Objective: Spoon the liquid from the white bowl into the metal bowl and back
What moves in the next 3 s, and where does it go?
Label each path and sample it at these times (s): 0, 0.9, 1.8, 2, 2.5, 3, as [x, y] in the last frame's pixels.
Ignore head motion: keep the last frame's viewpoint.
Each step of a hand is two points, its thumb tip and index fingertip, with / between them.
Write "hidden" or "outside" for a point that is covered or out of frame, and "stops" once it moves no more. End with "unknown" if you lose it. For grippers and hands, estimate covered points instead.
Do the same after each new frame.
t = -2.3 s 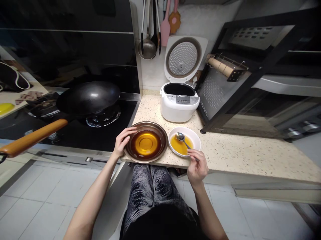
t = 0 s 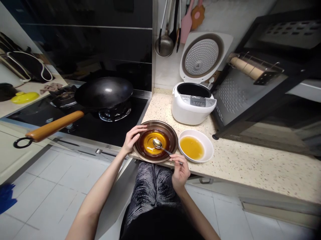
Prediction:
metal spoon: [164, 149] [181, 147] [196, 147] [195, 148] [196, 147] [165, 151]
right hand: [177, 160]/[172, 162] [200, 163]/[195, 163] [199, 167]/[193, 164] [195, 167]/[188, 164] [203, 167]/[199, 164] [178, 161]/[173, 162]

